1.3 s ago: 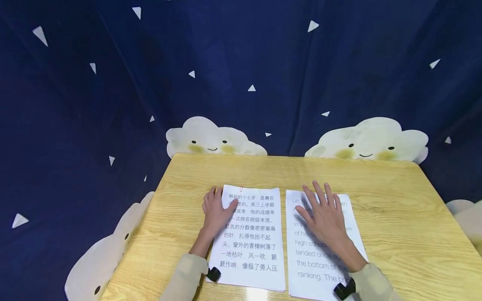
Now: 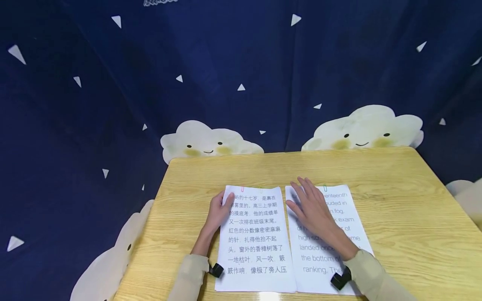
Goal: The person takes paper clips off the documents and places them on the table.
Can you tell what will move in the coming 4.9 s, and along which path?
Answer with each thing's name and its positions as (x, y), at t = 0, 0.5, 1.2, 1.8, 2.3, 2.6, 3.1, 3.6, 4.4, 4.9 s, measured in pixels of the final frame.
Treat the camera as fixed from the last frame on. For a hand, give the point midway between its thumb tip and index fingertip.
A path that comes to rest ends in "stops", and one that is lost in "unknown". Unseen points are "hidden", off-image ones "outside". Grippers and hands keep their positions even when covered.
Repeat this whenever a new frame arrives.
Chinese-text document: (255, 237) (251, 234) (251, 232) (258, 235) (267, 239) (273, 241) (278, 244) (275, 244) (278, 235) (278, 234)
yellow paper clip: (262, 191) (260, 186) (263, 181) (269, 181) (278, 183) (285, 184) (291, 188) (288, 188) (289, 178) (290, 178)
pink paper clip: (242, 190) (239, 185) (240, 180) (245, 181) (252, 183) (258, 185) (263, 188) (260, 188) (262, 179) (263, 179)
left hand: (237, 193) (235, 188) (233, 183) (239, 184) (245, 187) (251, 188) (255, 191) (252, 191) (254, 186) (254, 185)
right hand: (291, 192) (288, 189) (279, 177) (274, 180) (280, 183) (287, 184) (293, 186) (289, 185) (292, 176) (293, 175)

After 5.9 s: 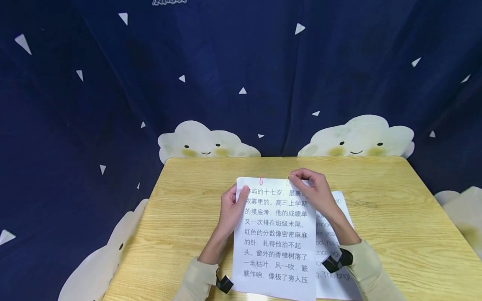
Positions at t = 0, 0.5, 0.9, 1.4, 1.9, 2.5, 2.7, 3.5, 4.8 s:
yellow paper clip: (288, 181) (287, 180) (287, 180) (288, 180) (289, 180) (293, 178) (295, 179) (308, 178) (329, 182)
right hand: (292, 178) (291, 178) (291, 177) (292, 177) (294, 176) (297, 176) (299, 176) (311, 176) (333, 182)

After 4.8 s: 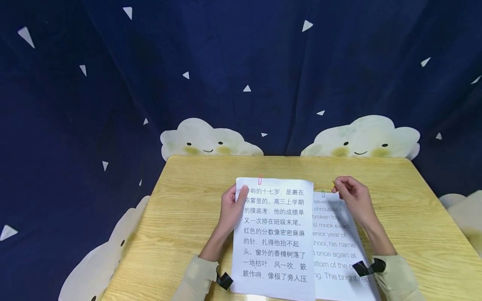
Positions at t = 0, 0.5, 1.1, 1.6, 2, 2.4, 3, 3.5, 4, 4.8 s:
yellow paper clip: (333, 183) (335, 184) (342, 180) (351, 180) (354, 182) (355, 186) (352, 188) (350, 188) (349, 188) hidden
right hand: (337, 183) (339, 183) (346, 180) (355, 179) (357, 180) (359, 183) (355, 183) stops

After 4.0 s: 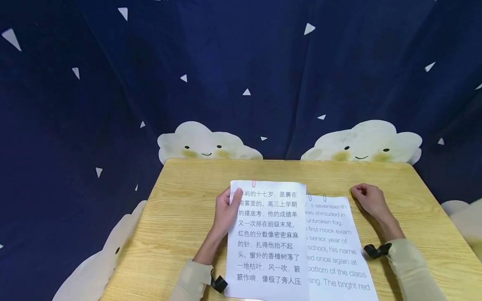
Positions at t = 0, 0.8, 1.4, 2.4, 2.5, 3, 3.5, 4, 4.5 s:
right hand: (353, 189) (356, 190) (359, 188) (358, 189) (356, 188) (345, 184) (332, 182) (325, 183) (314, 183)

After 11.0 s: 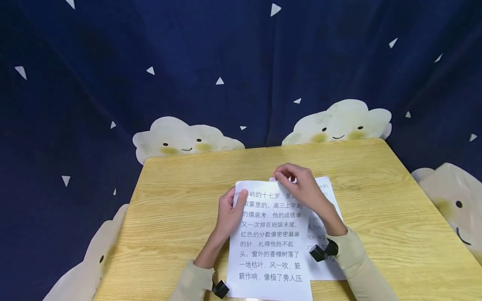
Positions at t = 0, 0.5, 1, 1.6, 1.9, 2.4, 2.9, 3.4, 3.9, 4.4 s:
Chinese-text document: (270, 237) (269, 237) (269, 237) (268, 236) (268, 236) (265, 233) (262, 231) (262, 230) (261, 229) (259, 227)
pink paper clip: (274, 178) (277, 175) (280, 173) (283, 171) (283, 172) (285, 172) (294, 171) (306, 167) (317, 164) (325, 163)
left hand: (251, 190) (250, 188) (249, 189) (248, 188) (247, 187) (243, 186) (240, 185) (239, 185) (237, 183) (235, 182)
right hand: (276, 176) (280, 173) (282, 172) (286, 170) (286, 170) (288, 171) (296, 169) (309, 164) (320, 162) (329, 160)

